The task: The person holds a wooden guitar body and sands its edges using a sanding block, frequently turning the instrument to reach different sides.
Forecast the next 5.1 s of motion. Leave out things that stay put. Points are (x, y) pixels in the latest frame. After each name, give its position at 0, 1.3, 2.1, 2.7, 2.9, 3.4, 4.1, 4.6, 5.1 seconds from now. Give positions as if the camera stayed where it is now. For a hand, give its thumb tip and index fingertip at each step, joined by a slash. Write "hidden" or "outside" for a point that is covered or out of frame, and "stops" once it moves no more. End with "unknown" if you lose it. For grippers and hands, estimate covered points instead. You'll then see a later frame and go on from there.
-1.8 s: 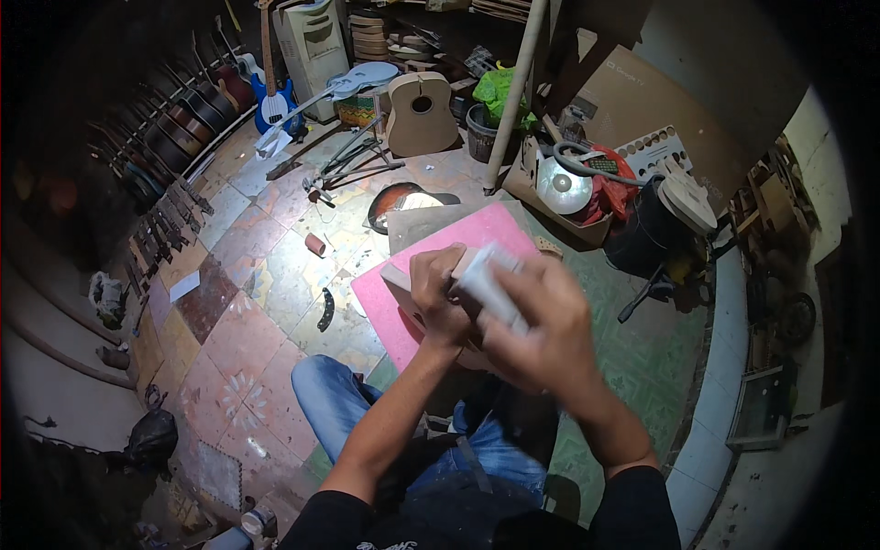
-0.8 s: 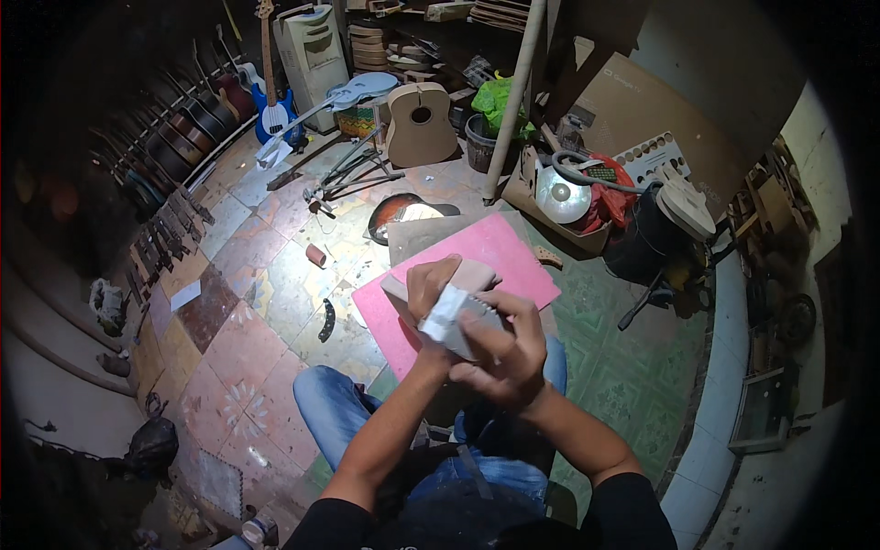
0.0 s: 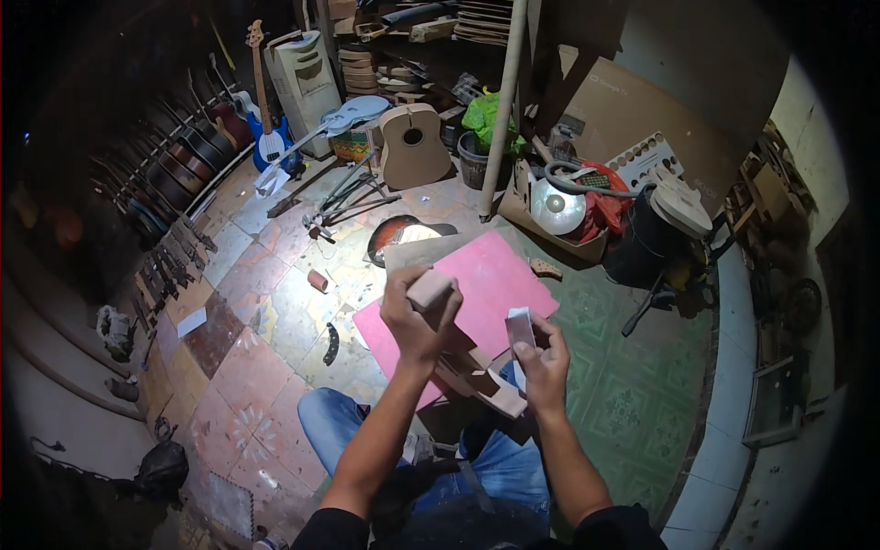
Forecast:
unfinished wooden electric guitar body: (454, 349) (445, 351) (444, 357) (446, 354) (439, 359) (440, 360) (451, 357) (450, 359) (446, 364)
sanding block: (520, 333) (465, 336) (468, 337) (471, 331) (457, 353) (452, 366) (474, 336) (469, 353) (463, 375)
left hand: (457, 286)/(424, 270) (398, 380)/(425, 366) (395, 391)/(422, 370) (400, 392)/(423, 370) (394, 394)/(420, 375) (394, 397)/(417, 371) (407, 397)/(428, 371) (406, 406)/(430, 379) (399, 401)/(428, 385)
right hand: (518, 338)/(529, 310) (456, 358)/(460, 329) (456, 352)/(463, 324) (459, 352)/(463, 325) (458, 362)/(459, 330) (450, 371)/(452, 337) (466, 351)/(475, 326) (465, 362)/(472, 337) (461, 381)/(466, 350)

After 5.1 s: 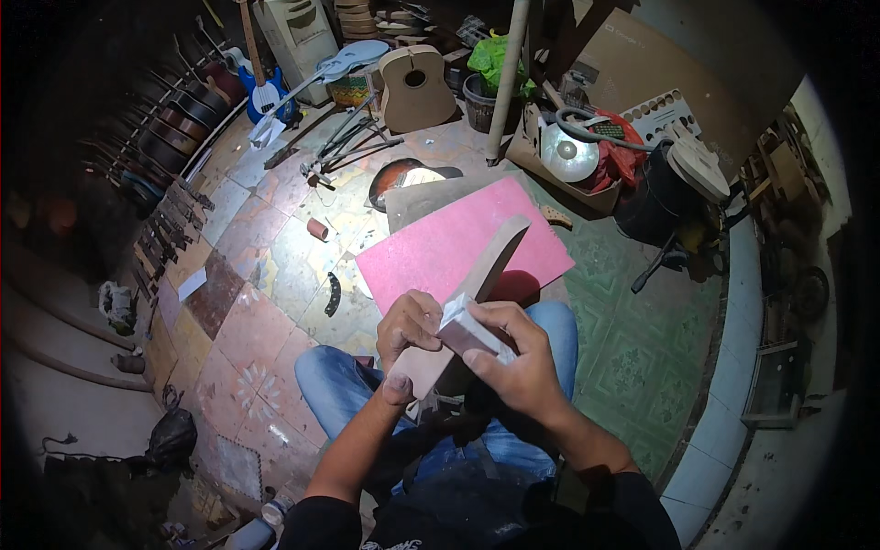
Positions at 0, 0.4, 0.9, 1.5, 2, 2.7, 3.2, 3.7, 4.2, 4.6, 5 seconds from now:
unfinished wooden electric guitar body: (455, 322) (453, 316) (445, 315) (445, 313) (450, 308) (454, 306) (454, 306) (453, 308) (453, 309) (453, 306) (446, 299)
sanding block: (473, 333) (489, 294) (469, 321) (471, 301) (468, 318) (481, 290) (483, 288) (474, 313) (469, 323) (477, 302) (508, 233)
left hand: (401, 364)/(434, 345) (405, 364)/(424, 331) (392, 362)/(417, 328) (391, 354)/(416, 321) (398, 352)/(422, 318) (400, 342)/(423, 309) (398, 342)/(423, 308) (399, 345)/(428, 313) (397, 349)/(426, 315) (397, 337)/(425, 305) (377, 303)/(413, 277)
right hand: (471, 340)/(477, 304) (478, 314)/(481, 284) (467, 338)/(471, 298) (466, 313)/(477, 282) (467, 326)/(485, 292) (468, 310)/(486, 279) (470, 305)/(479, 274) (471, 325)/(483, 287) (466, 334)/(478, 293) (465, 325)/(482, 287) (497, 243)/(511, 221)

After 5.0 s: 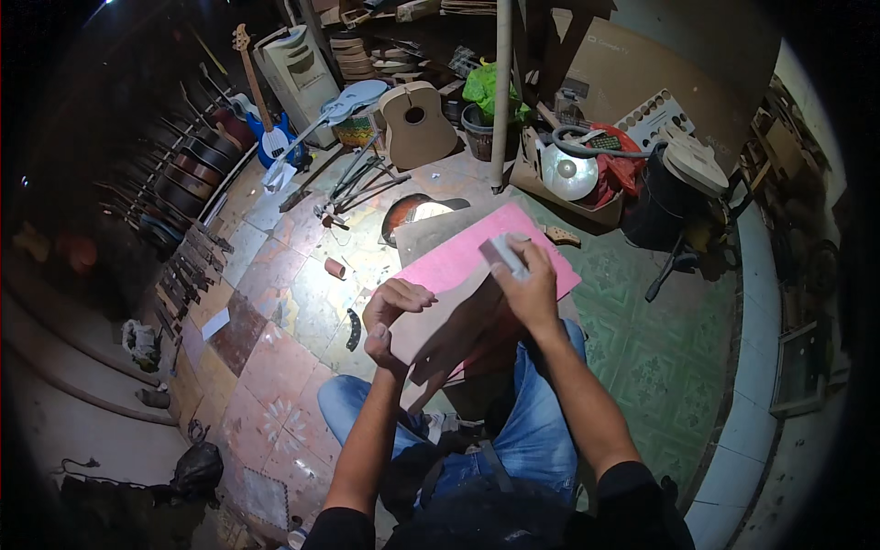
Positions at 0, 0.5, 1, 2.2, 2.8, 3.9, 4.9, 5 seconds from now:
unfinished wooden electric guitar body: (445, 323) (442, 305) (439, 308) (460, 306) (465, 299) (451, 308) (468, 310) (463, 315)
sanding block: (503, 257) (483, 249) (480, 261) (531, 251) (544, 242) (520, 258) (544, 249) (503, 282)
left hand: (383, 330)/(414, 306) (408, 283)/(353, 277) (398, 288)/(320, 311) (465, 320)/(453, 286) (473, 313)/(459, 279) (458, 318)/(447, 286) (475, 324)/(459, 292) (473, 327)/(457, 295)
right hand: (493, 268)/(505, 246) (482, 260)/(494, 234) (475, 275)/(488, 247) (514, 270)/(527, 247) (522, 261)/(536, 238) (516, 264)/(533, 246) (532, 270)/(539, 240) (518, 287)/(520, 255)

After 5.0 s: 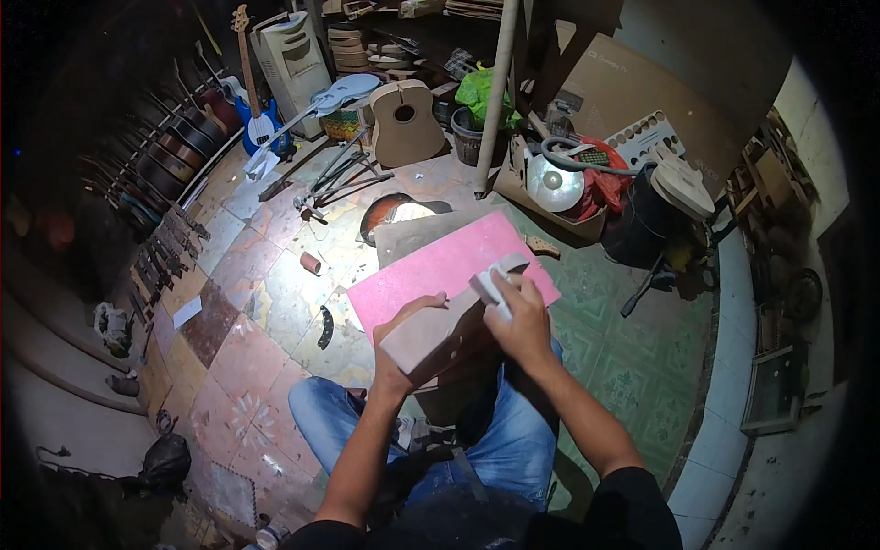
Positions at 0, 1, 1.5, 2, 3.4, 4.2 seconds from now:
unfinished wooden electric guitar body: (450, 326) (458, 338) (452, 342) (461, 334) (463, 342) (457, 342)
sanding block: (491, 291) (529, 274) (500, 296) (534, 263) (536, 267) (526, 277)
left hand: (459, 338)/(445, 305) (466, 353)/(454, 319) stops
right hand: (505, 298)/(510, 266) (519, 291)/(528, 259) (507, 307)/(512, 274) (530, 276)/(537, 248) (518, 284)/(527, 260) (518, 285)/(528, 260)

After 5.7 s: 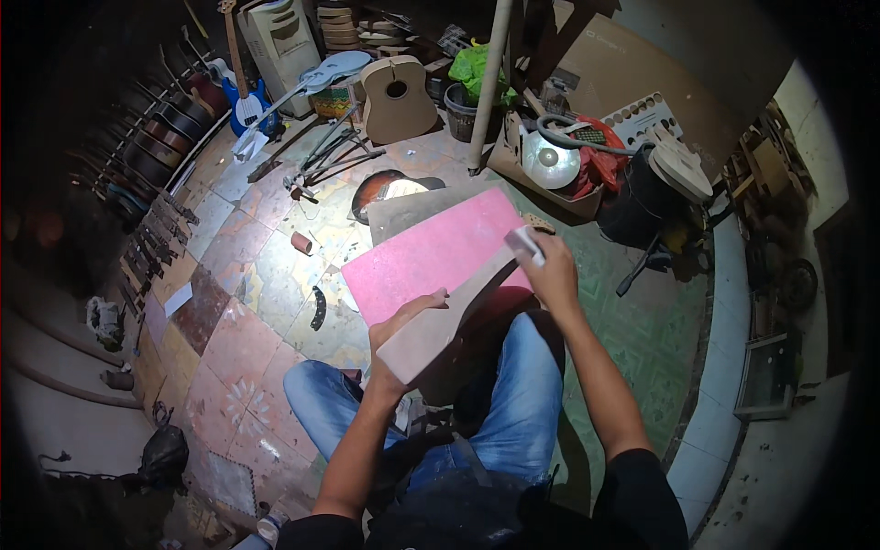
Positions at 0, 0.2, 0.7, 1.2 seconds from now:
unfinished wooden electric guitar body: (451, 320) (445, 325) (435, 331) (447, 324)
sanding block: (525, 246) (500, 266) (485, 277) (531, 246)
left hand: (454, 336)/(441, 304) (449, 336)/(434, 305) (436, 332)/(425, 306) (449, 334)/(432, 301)
right hand: (511, 261)/(520, 239) (499, 276)/(507, 248) (492, 279)/(500, 252) (515, 264)/(524, 238)

